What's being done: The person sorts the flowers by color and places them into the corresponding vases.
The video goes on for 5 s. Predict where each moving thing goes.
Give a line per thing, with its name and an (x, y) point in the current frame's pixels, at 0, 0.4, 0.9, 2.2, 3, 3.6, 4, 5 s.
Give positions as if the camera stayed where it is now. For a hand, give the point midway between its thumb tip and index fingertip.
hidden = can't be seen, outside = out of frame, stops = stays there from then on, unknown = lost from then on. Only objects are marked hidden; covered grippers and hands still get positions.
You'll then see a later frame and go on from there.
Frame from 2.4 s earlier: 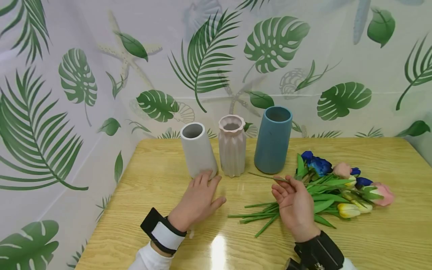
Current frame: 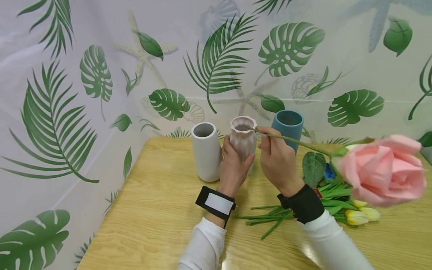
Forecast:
pink rose with long stem: (331, 153) (281, 85) (235, 94) stops
pale peach tulip: (334, 187) (334, 187) (334, 187) (334, 187) (331, 187) (308, 181) (302, 175) (298, 176)
left hand: (244, 144) (245, 144) (242, 146) (241, 158) stops
right hand: (264, 133) (255, 126) (254, 136) (268, 195) (276, 194) (260, 170) (262, 156) (272, 164)

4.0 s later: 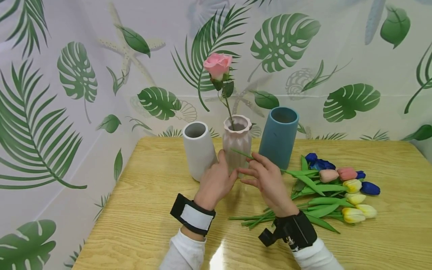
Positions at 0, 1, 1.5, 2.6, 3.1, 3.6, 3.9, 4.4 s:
pale peach tulip: (297, 174) (294, 175) (279, 162) (270, 151) (288, 157) (318, 173) (313, 177) (281, 131)
left hand: (235, 157) (235, 158) (236, 158) (236, 158) (227, 165) (224, 165) (236, 166) (237, 167)
right hand: (256, 155) (267, 163) (261, 160) (248, 162) (257, 160) (280, 153) (277, 151) (255, 126)

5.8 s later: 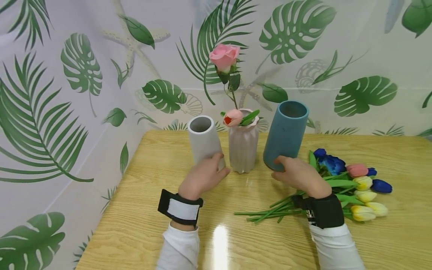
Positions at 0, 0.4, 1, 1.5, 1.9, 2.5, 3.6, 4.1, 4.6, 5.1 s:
coral pink tulip: (334, 179) (334, 179) (336, 183) (323, 183) (319, 182) (313, 177) (308, 175) (304, 173) (294, 157) (295, 153)
left hand: (233, 162) (231, 162) (230, 162) (226, 166) stops
right hand: (273, 168) (275, 193) (276, 200) (269, 186) (265, 188) (262, 171) (281, 163) (279, 160) (270, 157) (262, 159)

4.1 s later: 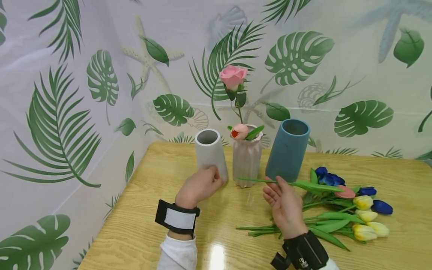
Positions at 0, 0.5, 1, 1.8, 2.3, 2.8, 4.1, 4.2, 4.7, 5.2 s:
coral pink tulip: (306, 185) (296, 169) (298, 165) (343, 192) (288, 125) (262, 125) stops
left hand: (227, 177) (227, 177) (227, 177) (242, 170) (243, 171) (242, 172) (244, 174) stops
right hand: (281, 174) (273, 170) (265, 172) (299, 154) (264, 133) (262, 139) (271, 211) (271, 212) (273, 212) (275, 210)

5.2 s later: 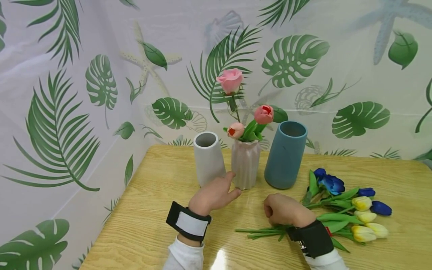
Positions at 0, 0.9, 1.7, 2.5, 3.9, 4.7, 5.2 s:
dark blue tulip: (341, 204) (337, 202) (329, 198) (315, 194) (294, 187) (287, 184) (292, 180)
left hand: (243, 178) (243, 180) (243, 181) (243, 182) (242, 183) (233, 179) (235, 182)
right hand: (274, 211) (265, 199) (260, 186) (265, 177) (261, 174) (260, 174) (266, 172)

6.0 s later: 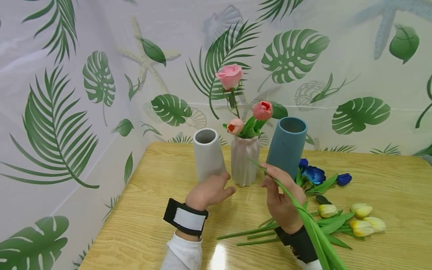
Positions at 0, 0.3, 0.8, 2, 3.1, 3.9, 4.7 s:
dark blue tulip: (307, 221) (332, 204) (314, 105) (280, 117) stops
right hand: (272, 171) (296, 145) (296, 119) (300, 145) (281, 200) (281, 207) (274, 182)

